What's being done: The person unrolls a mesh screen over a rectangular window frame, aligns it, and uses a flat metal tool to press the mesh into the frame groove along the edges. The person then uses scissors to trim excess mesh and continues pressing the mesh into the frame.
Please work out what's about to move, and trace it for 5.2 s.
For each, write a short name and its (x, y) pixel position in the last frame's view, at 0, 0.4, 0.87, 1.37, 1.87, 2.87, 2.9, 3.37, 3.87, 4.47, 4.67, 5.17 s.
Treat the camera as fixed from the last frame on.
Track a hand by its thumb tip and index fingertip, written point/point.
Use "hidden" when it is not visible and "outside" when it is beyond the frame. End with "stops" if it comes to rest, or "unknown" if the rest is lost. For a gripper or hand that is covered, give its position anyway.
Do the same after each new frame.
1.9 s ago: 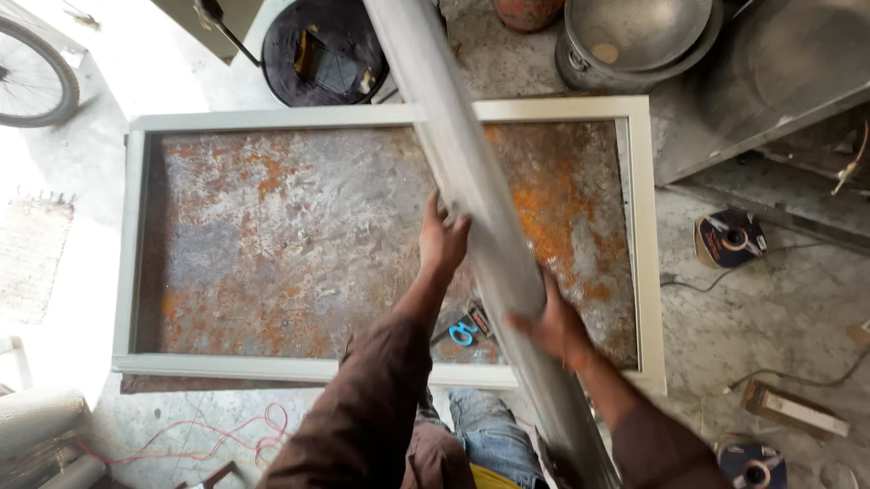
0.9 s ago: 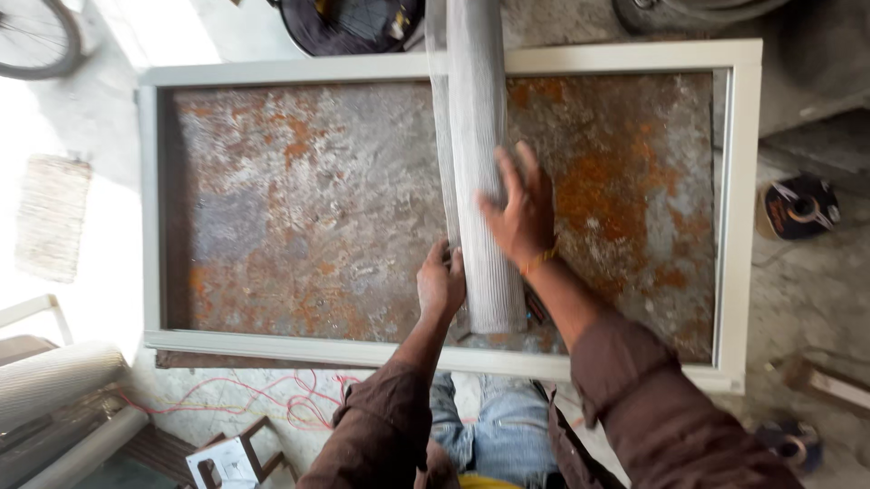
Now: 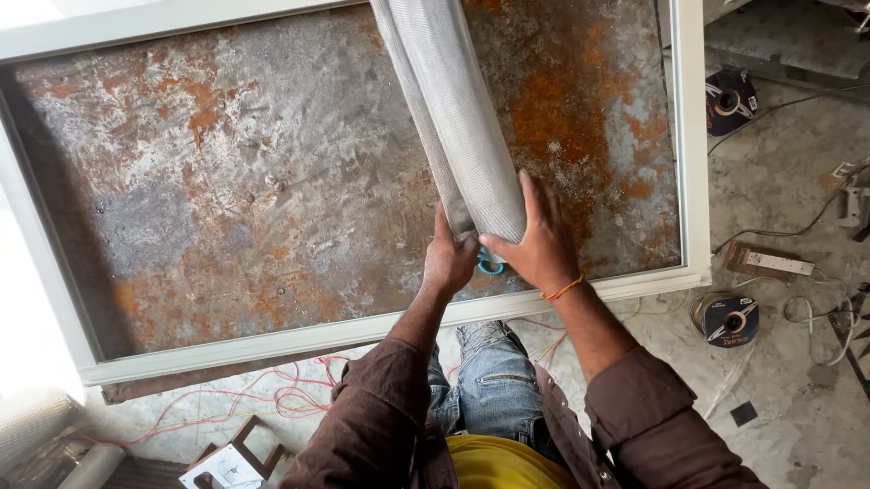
roll of silver mesh screen: (455, 109) (470, 113) (505, 105) (523, 87) (528, 76) (524, 92) (524, 92) (527, 92) (522, 81) (517, 61) (522, 56) (523, 55)
left hand: (472, 238)/(436, 199) (468, 243)/(457, 218) (447, 221)/(437, 198) (443, 172)/(423, 144) (475, 198)/(465, 174) (458, 204)/(455, 189) (456, 203)/(455, 188) (450, 206)/(454, 193) (450, 192)/(444, 194) stops
right hand: (485, 241)/(525, 175) (516, 227)/(513, 204) (559, 185)/(551, 164) (568, 146)/(567, 101) (515, 181)/(500, 163) (486, 192)/(472, 188) (486, 191)/(472, 188) (475, 193)/(469, 194) (465, 194)/(470, 187) (487, 184)/(494, 179) (495, 186)/(501, 175) (514, 182)/(518, 166)

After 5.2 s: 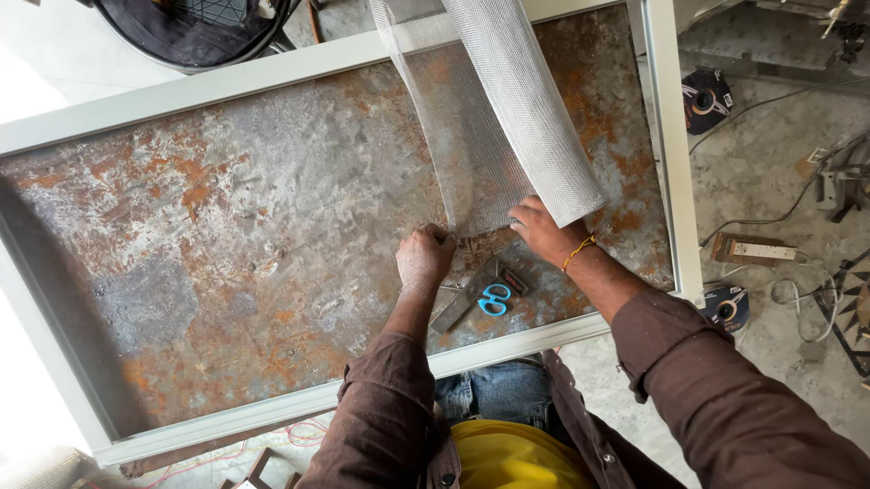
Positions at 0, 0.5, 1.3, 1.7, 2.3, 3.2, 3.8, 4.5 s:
roll of silver mesh screen: (510, 106) (507, 106) (495, 89) (473, 108) (485, 108) (528, 98) (519, 109) (513, 106)
left hand: (450, 240)/(445, 241) (451, 240)/(445, 241) (456, 235)/(437, 215) (499, 264)/(510, 230) (490, 241)/(473, 207) (494, 248)/(493, 231) (494, 242)/(490, 239) (486, 237)/(479, 231)
right hand: (511, 228)/(513, 212) (523, 220)/(522, 212) (506, 254)/(500, 246) (480, 261)/(483, 254) (493, 253)/(487, 219) (528, 238)/(526, 216) (515, 244)/(513, 235) (509, 234)/(515, 231)

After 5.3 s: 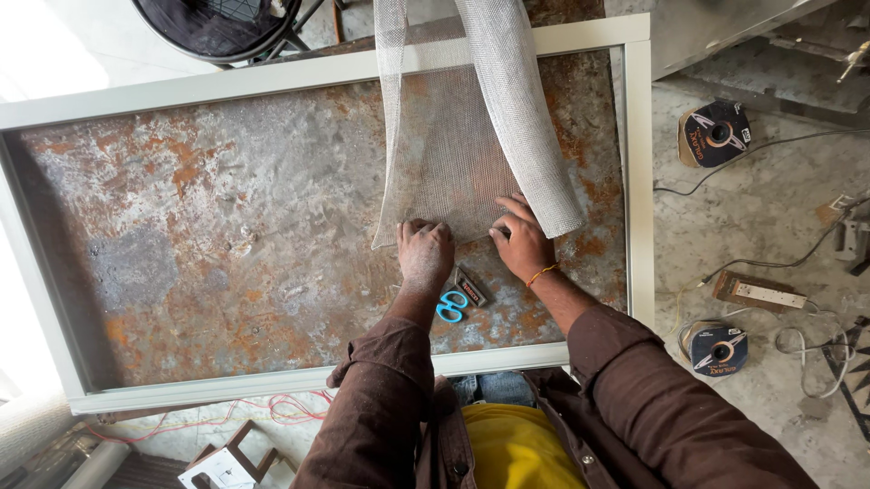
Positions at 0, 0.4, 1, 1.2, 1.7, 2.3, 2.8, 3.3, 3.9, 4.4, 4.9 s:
roll of silver mesh screen: (492, 115) (492, 112) (508, 99) (518, 90) (530, 66) (503, 63) (423, 109) (430, 134) (443, 139) (440, 143) (445, 152)
left hand: (449, 237)/(445, 234) (451, 240)/(445, 234) (445, 243)/(445, 237) (449, 252)/(449, 243) (448, 249)/(443, 244) (425, 239)/(420, 235) (320, 290)/(312, 283) (350, 295)/(343, 284) (343, 290)/(336, 282) (343, 285)/(344, 268) (407, 277)/(410, 272)
right hand: (491, 233)/(497, 230) (510, 237)/(515, 228) (521, 214)/(544, 174) (547, 188)/(565, 158) (601, 148)/(655, 113) (557, 166)/(606, 101) (486, 212)/(515, 165) (511, 203)/(517, 166) (534, 194)/(548, 157) stops

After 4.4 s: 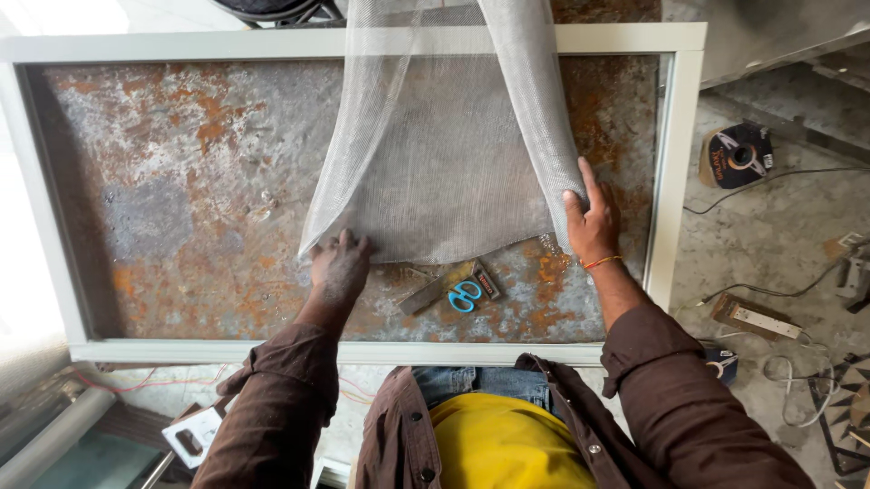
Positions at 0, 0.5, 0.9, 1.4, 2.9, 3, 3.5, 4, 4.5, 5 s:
roll of silver mesh screen: (476, 129) (479, 139) (482, 140) (478, 141) (493, 152) (497, 152) (491, 150) (493, 149) (491, 147) (498, 145)
left hand: (359, 261)/(361, 244) (423, 261)/(426, 256) (424, 254)/(423, 248) (442, 259)/(439, 253) (479, 237)/(474, 230) (487, 240)/(482, 232) (498, 241)/(489, 234) (510, 244)/(506, 233) (518, 235)/(510, 225) (535, 235)/(535, 224)

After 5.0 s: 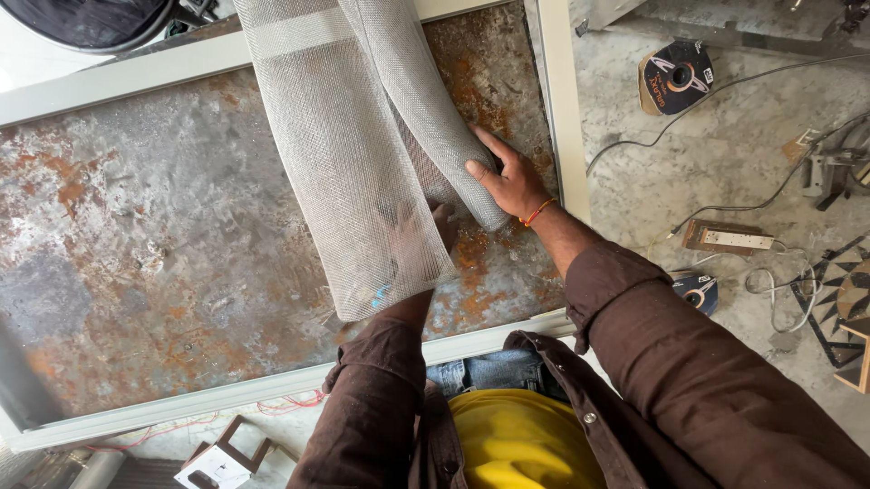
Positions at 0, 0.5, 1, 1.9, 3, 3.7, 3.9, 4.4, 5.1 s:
roll of silver mesh screen: (378, 139) (380, 135) (381, 139) (386, 123) (411, 111) (428, 115) (433, 113) (462, 108) (433, 99)
left hand: (447, 222)/(445, 210) (448, 216)/(441, 213) (456, 207)/(447, 201) (417, 185)/(403, 176) (436, 175)/(422, 163) (448, 183)/(434, 169) (455, 183)/(440, 168) (461, 187)/(447, 171) (460, 188)/(444, 173)
right hand: (468, 165)/(474, 127) (473, 162)/(474, 126) (468, 168)/(464, 133) (468, 176)/(462, 141) (488, 171)/(497, 138) (503, 159)/(517, 118) (503, 163)/(516, 120) (501, 165)/(510, 124) (459, 172)/(469, 139)

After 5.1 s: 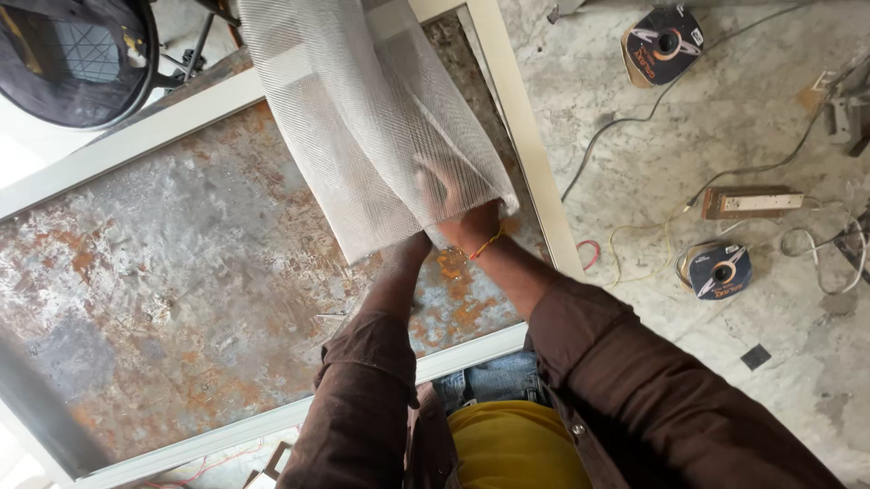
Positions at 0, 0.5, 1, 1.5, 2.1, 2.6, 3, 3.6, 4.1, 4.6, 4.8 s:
roll of silver mesh screen: (387, 120) (412, 116) (418, 124) (417, 124) (422, 123) (430, 119) (429, 117) (423, 80) (366, 27) (331, 82) (321, 85)
left hand: (435, 200)/(419, 186) (421, 189)/(403, 174) (435, 192)/(418, 174) (443, 191)/(424, 172) (455, 196)/(438, 176) (460, 191)/(442, 170) (462, 190)/(444, 167) (545, 271)/(550, 241) (393, 155)/(387, 117) (393, 259)/(368, 232) (425, 263)/(395, 244)
right hand: (418, 188)/(422, 155) (451, 176)/(443, 137) (460, 176)/(460, 131) (468, 162)/(469, 116) (472, 161)/(474, 119) (480, 158)/(481, 113) (477, 159)/(481, 114) (455, 175)/(460, 128) (454, 195)/(438, 165) (581, 235)/(561, 238) (503, 25)/(512, 6)

